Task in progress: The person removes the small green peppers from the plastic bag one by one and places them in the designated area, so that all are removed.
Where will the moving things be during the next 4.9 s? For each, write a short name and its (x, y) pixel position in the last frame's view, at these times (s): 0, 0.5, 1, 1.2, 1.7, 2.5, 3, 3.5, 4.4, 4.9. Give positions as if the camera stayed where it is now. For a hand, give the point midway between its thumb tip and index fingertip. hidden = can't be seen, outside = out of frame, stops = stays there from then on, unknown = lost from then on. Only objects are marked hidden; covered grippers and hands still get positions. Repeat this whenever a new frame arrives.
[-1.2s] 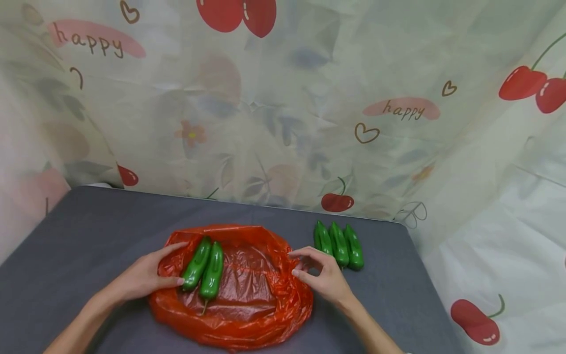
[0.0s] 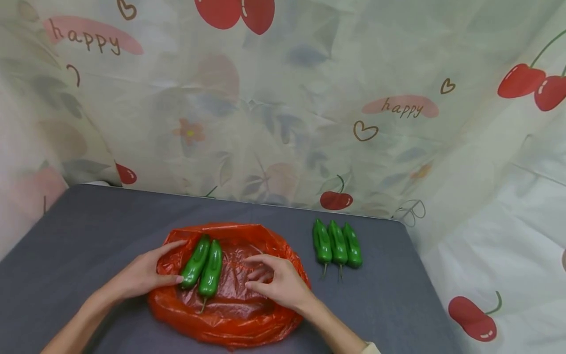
small green pepper: (211, 270) (211, 270) (211, 270) (211, 270) (211, 268) (215, 265) (222, 265) (233, 265) (270, 271) (284, 278)
right hand: (246, 269) (232, 270) (220, 273) (214, 273) (207, 275) (214, 268) (222, 268) (234, 270) (272, 277) (287, 284)

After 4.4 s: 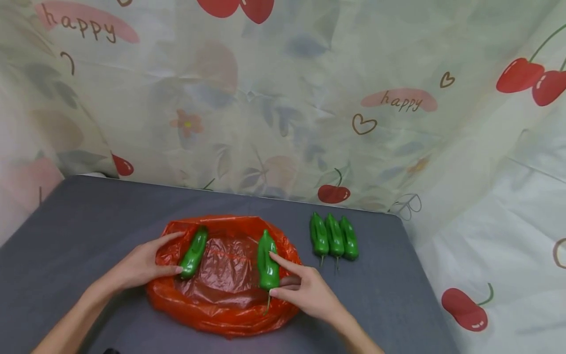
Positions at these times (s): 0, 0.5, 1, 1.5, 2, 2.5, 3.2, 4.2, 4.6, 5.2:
small green pepper: (268, 263) (281, 269) (294, 271) (306, 274) (319, 276) (330, 280) (333, 282) stops
right hand: (270, 268) (284, 275) (297, 277) (308, 281) (320, 283) (330, 285) (333, 287) (333, 288) (340, 283) (326, 267)

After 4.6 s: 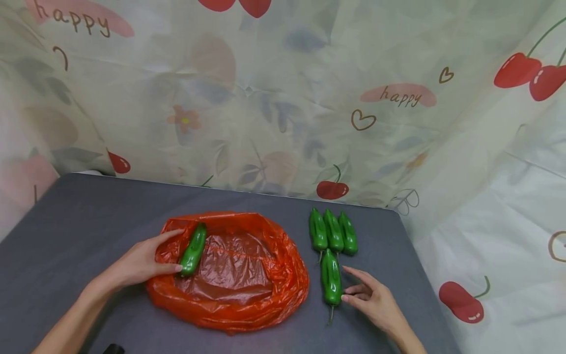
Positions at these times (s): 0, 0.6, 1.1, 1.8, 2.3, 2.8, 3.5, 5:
right hand: (339, 278) (326, 263) (300, 254) (268, 252) (246, 253) (221, 259) (206, 257) (191, 257)

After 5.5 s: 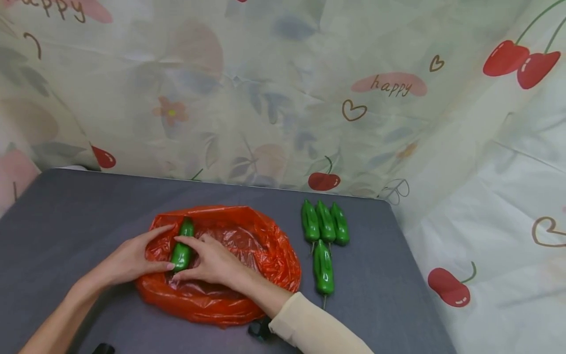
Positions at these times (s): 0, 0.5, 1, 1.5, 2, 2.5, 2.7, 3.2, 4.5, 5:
small green pepper: (183, 246) (186, 245) (198, 246) (211, 247) (226, 249) (243, 248) (252, 246) (269, 249) (322, 251) (336, 255)
right hand: (178, 254) (183, 252) (197, 251) (209, 255) (224, 256) (242, 255) (252, 252) (269, 255) (321, 255) (333, 261)

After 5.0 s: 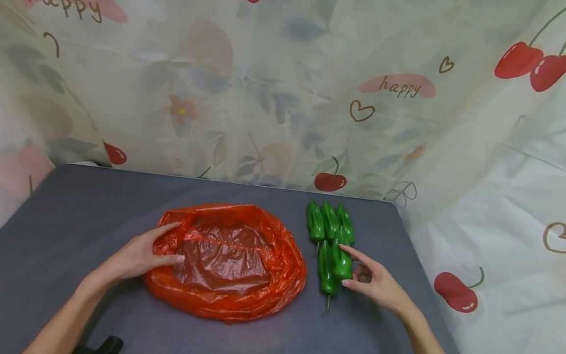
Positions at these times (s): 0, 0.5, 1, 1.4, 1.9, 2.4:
small green pepper: (341, 256) (348, 268) (347, 273) stops
right hand: (338, 262) (346, 270) (344, 275) (343, 274) (345, 274) (355, 256)

